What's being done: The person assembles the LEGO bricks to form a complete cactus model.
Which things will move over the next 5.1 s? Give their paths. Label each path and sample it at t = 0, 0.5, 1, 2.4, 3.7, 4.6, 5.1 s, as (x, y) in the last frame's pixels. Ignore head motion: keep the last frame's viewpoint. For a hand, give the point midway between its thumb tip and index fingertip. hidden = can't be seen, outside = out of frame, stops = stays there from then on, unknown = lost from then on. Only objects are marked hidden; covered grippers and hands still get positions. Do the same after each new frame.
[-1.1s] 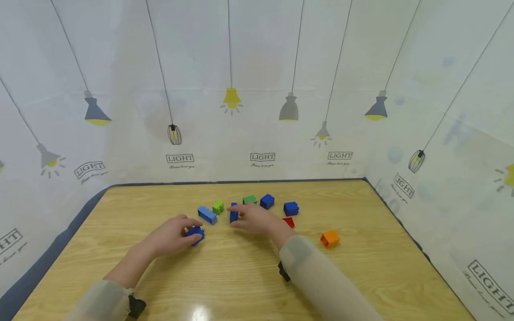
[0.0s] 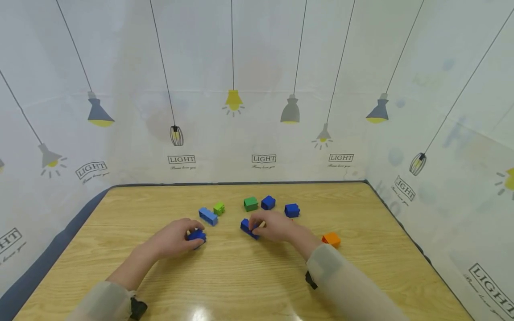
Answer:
dark blue square brick: (197, 236) (201, 238) (212, 241) (254, 246) (253, 250) stops
long dark blue brick: (250, 229) (255, 236) (259, 238) (277, 236) (261, 240) stops
left hand: (208, 233) (210, 233) (219, 235) (255, 244) (251, 241) stops
right hand: (253, 228) (258, 232) (262, 236) (278, 234) (261, 235) stops

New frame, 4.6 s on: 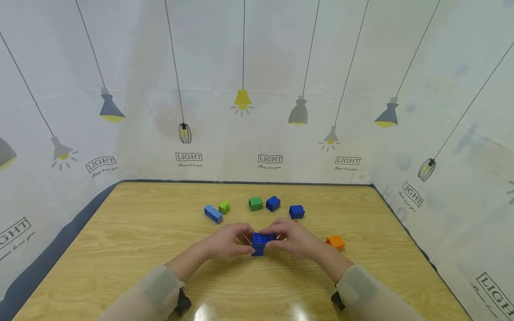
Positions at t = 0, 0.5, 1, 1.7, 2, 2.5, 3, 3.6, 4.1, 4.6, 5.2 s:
left hand: (256, 241) (256, 241) (257, 237) (257, 237) (257, 238) (257, 237) (257, 237) (257, 237) (246, 223) (232, 201) (227, 197)

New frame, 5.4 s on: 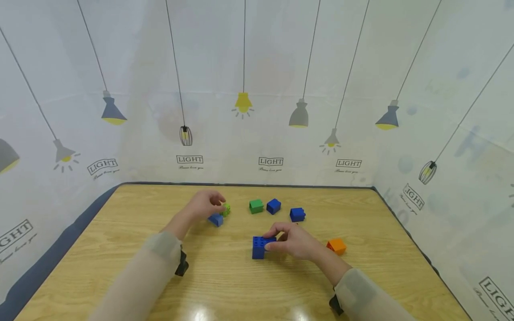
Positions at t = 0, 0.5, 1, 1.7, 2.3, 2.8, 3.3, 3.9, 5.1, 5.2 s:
small lime green brick: (226, 210) (226, 209) (231, 204) (246, 216) (254, 232) (256, 235) (256, 234) (258, 237) stops
left hand: (228, 203) (229, 205) (236, 200) (249, 211) (257, 221) (258, 223) (258, 229) (260, 232) stops

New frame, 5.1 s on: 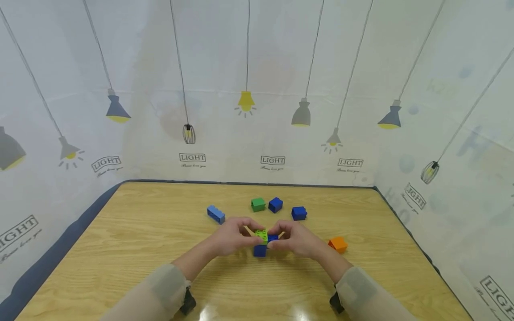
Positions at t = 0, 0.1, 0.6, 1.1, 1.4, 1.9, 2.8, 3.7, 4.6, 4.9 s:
left hand: (264, 232) (264, 232) (264, 232) (264, 232) (264, 233) (263, 231) (223, 201) (223, 208) (225, 210) (228, 208)

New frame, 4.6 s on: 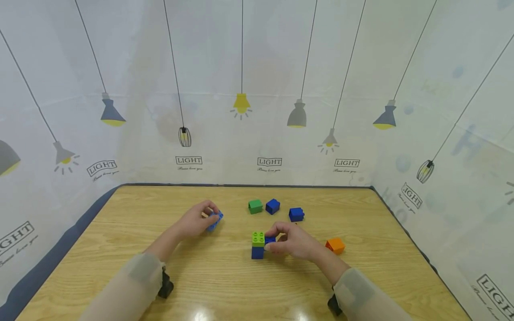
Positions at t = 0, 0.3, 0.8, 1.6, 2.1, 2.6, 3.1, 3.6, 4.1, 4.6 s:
long light blue brick: (215, 221) (218, 219) (226, 218) (228, 216) (240, 221) (250, 231) stops
left hand: (221, 213) (225, 211) (231, 208) (240, 212) (251, 218) (260, 227) (262, 226) stops

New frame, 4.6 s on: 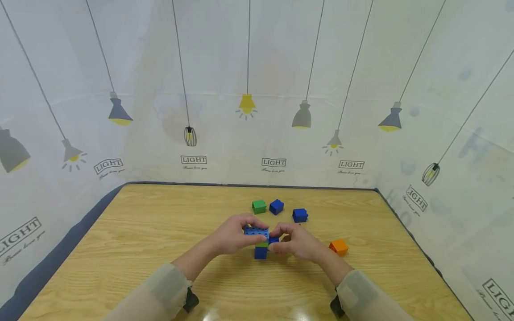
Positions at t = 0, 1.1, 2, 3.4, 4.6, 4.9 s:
green square brick: (259, 207) (259, 207) (259, 207) (259, 206) (251, 205) (249, 203)
left hand: (268, 230) (268, 230) (262, 217) (260, 200) (252, 201) (251, 199)

